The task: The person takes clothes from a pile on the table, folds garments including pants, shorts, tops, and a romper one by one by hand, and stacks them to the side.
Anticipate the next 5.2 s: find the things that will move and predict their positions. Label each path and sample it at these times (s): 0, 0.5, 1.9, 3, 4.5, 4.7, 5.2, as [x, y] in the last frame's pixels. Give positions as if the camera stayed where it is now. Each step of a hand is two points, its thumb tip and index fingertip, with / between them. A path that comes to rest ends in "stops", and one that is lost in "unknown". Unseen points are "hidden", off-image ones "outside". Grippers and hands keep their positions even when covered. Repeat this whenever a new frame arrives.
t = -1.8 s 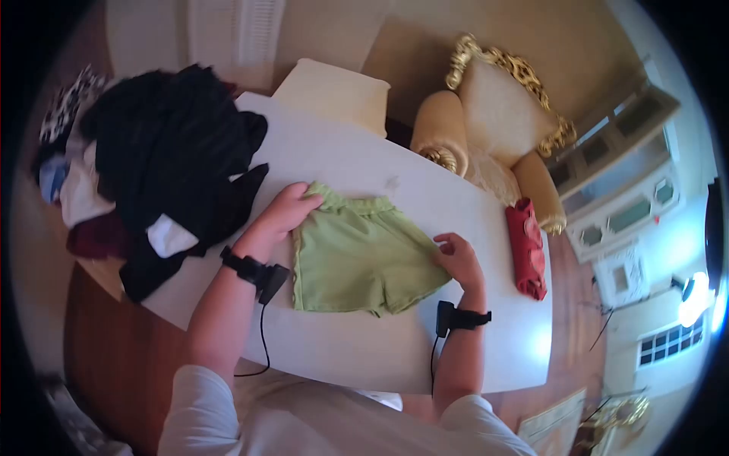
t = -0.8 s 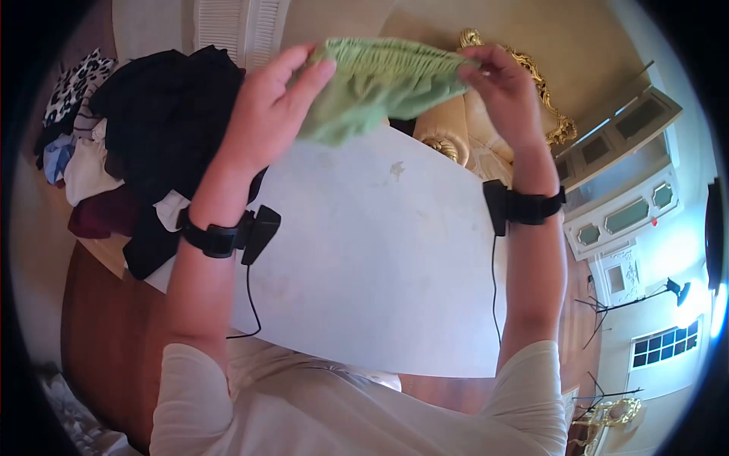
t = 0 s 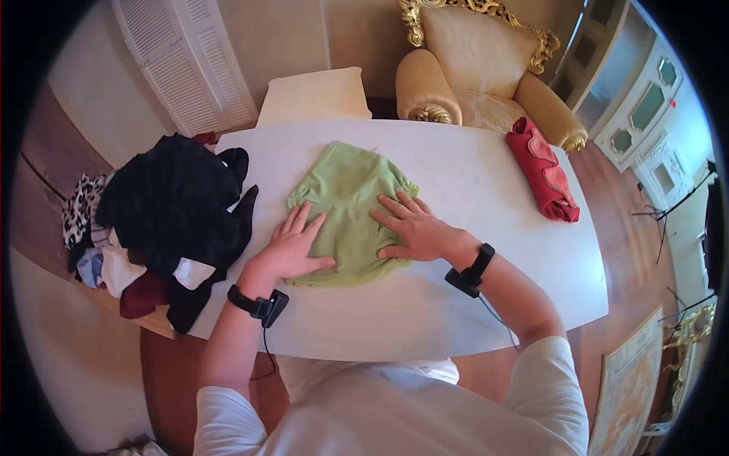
light green shorts: [351, 214] [373, 239] [393, 233] [381, 237] [398, 234] [396, 235] [394, 239]
left hand: [331, 262]/[320, 214] [329, 334]/[329, 294] [350, 232]/[342, 195] [347, 178]/[332, 176] [334, 217]/[318, 198] [356, 285]/[338, 245] [362, 317]/[340, 267]
right hand: [382, 250]/[376, 208] [432, 312]/[417, 276] [420, 271]/[423, 228] [427, 190]/[442, 170] [447, 238]/[440, 192] [452, 250]/[438, 195] [457, 256]/[447, 213]

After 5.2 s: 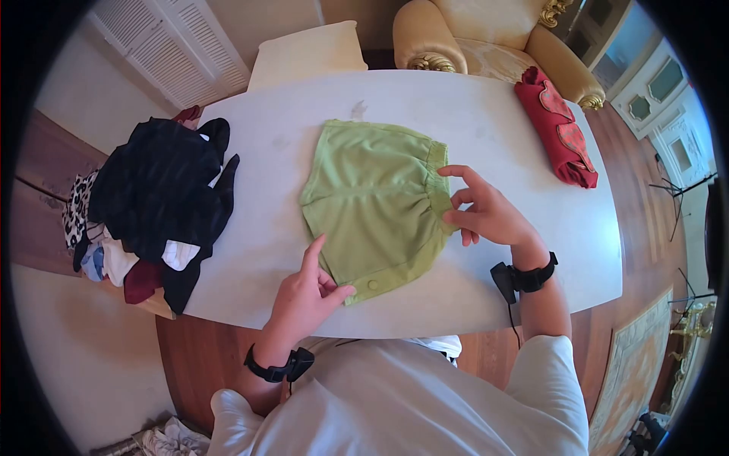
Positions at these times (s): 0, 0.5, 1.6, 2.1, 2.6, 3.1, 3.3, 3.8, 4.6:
light green shorts: [376, 205] [380, 216] [382, 214] [390, 200] [396, 211] [400, 240] [400, 242] [376, 212] [390, 187]
left hand: [346, 291]/[321, 237] [345, 310]/[348, 285] [335, 138]/[330, 131] [338, 117]/[343, 107] [335, 156]/[339, 139] [356, 286]/[369, 275] [358, 274]/[366, 259] [313, 128]/[310, 120] [328, 261]/[320, 217]
right hand: [451, 224]/[441, 173] [461, 234]/[450, 223] [435, 165]/[445, 134] [446, 157]/[446, 137] [454, 162]/[451, 147] [457, 212]/[452, 198] [450, 215]/[442, 188] [447, 140]/[450, 114] [429, 192]/[403, 173]

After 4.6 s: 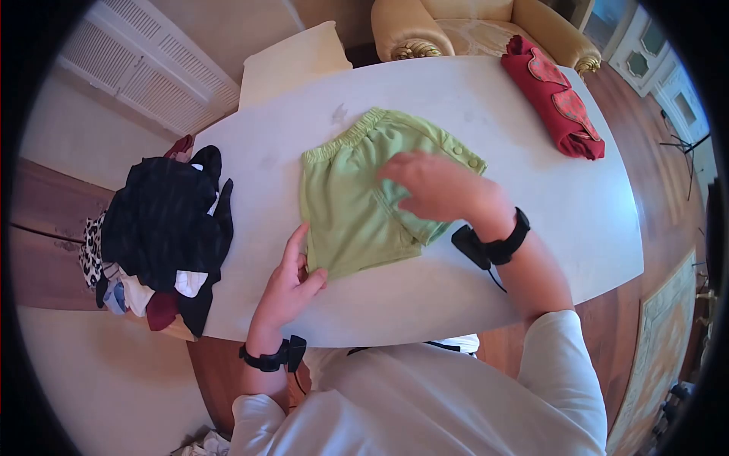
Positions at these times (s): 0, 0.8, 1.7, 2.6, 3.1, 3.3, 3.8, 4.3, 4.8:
light green shorts: [376, 192] [389, 189] [390, 180] [391, 184] [386, 179] [384, 178] [361, 173] [344, 174] [347, 197]
left hand: [323, 274]/[311, 231] [313, 256]/[336, 222] [337, 212]/[329, 199] [334, 210]/[324, 206] [359, 222]/[352, 183] [376, 222]/[362, 193] [334, 214]/[331, 184] [363, 240]/[358, 222] [355, 295]/[348, 260]
right hand: [417, 191]/[387, 175] [371, 279]/[364, 260] [375, 198]/[391, 203] [406, 215]/[386, 172] [419, 189]/[404, 151] [447, 150]/[453, 125] [439, 190]/[441, 167] [421, 197]/[397, 190] [408, 238]/[398, 235]

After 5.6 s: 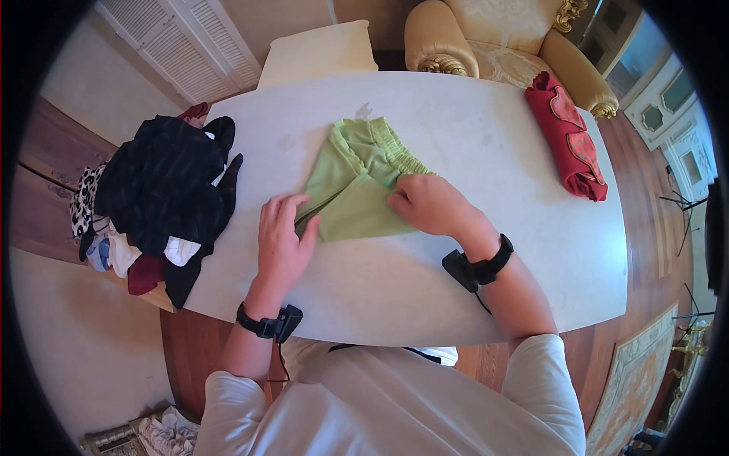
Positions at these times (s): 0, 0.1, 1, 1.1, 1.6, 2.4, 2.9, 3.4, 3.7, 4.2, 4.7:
left hand: [313, 219]/[306, 203] [316, 214]/[303, 192] [328, 251]/[322, 228] [336, 258]/[328, 232] [322, 248]/[319, 242] [344, 262]/[340, 246] [356, 281]/[354, 275] [314, 260]/[332, 239] [329, 266]/[346, 236] [330, 271]/[347, 232] [335, 269]/[347, 243]
right hand: [394, 200]/[410, 204] [394, 197]/[410, 203] [402, 220]/[374, 198] [406, 214]/[378, 190] [385, 246]/[371, 228] [387, 268]/[371, 252] [382, 254]/[378, 243] [381, 274]/[366, 259] [382, 267]/[360, 252] [375, 268]/[355, 257] [374, 270]/[359, 256]

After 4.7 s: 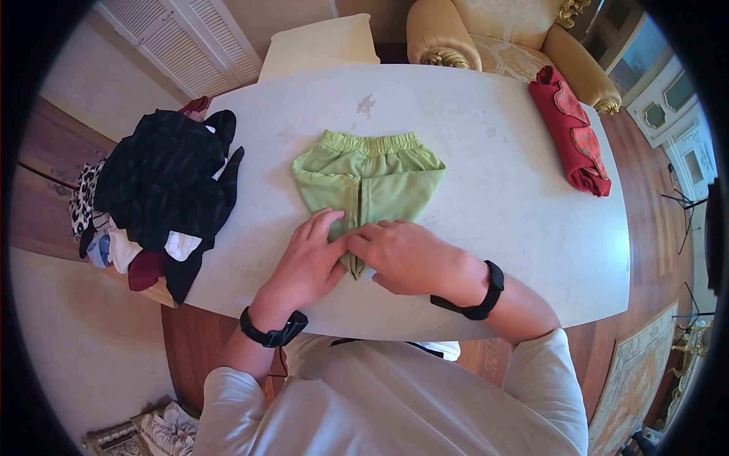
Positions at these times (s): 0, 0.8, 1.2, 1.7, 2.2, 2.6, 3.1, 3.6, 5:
light green shorts: [367, 189] [364, 206] [365, 203] [363, 199] [366, 200] [367, 200] stops
left hand: [337, 262]/[350, 236] [348, 236]/[346, 227] [343, 219]/[343, 216] [337, 203]/[334, 189] [357, 216]/[360, 200] [350, 216]/[351, 200] [372, 227]/[370, 196] [387, 230]/[381, 180] [315, 203]/[309, 196]
right hand: [378, 263]/[363, 249] [367, 226]/[368, 211] [381, 228]/[373, 182] [383, 212]/[379, 174] [388, 223]/[389, 209] [390, 226]/[373, 200] [417, 182]/[408, 159] [427, 195]/[421, 170] [399, 198]/[393, 149]

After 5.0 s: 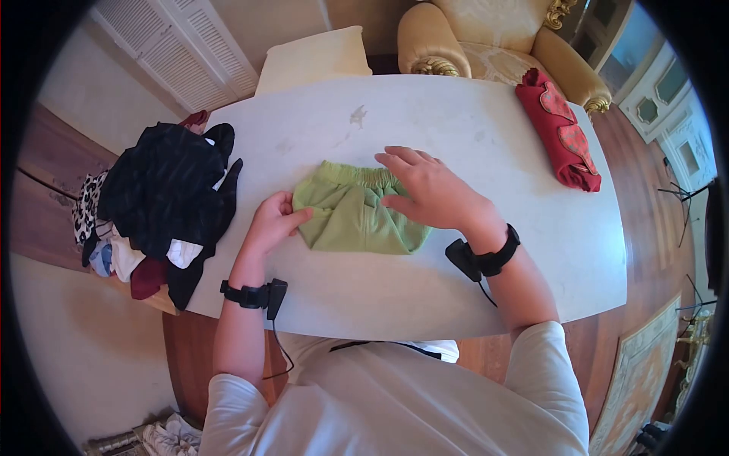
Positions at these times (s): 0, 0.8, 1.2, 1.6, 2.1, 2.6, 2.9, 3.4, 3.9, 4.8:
light green shorts: [362, 209] [406, 198] [565, 240] [580, 249] stops
black garment: [166, 189] [166, 189] [166, 189] [166, 189] [166, 189] [166, 189] [166, 189] [166, 189] [166, 189] [153, 198]
left hand: [310, 211]/[304, 204] [291, 162]/[290, 173] [291, 166]/[292, 174] [290, 167]/[292, 174] [292, 166]/[292, 173] [294, 169]/[298, 174] [292, 166]/[295, 178] [291, 162]/[291, 179] [220, 202]/[219, 203] [83, 234]/[89, 224]
right hand: [389, 202]/[382, 157] [389, 269]/[379, 218] [528, 267]/[551, 235] [546, 263]/[571, 239] [504, 211]/[527, 185] [326, 151]/[324, 152] [325, 145]/[321, 151] [316, 156]/[319, 163] stops

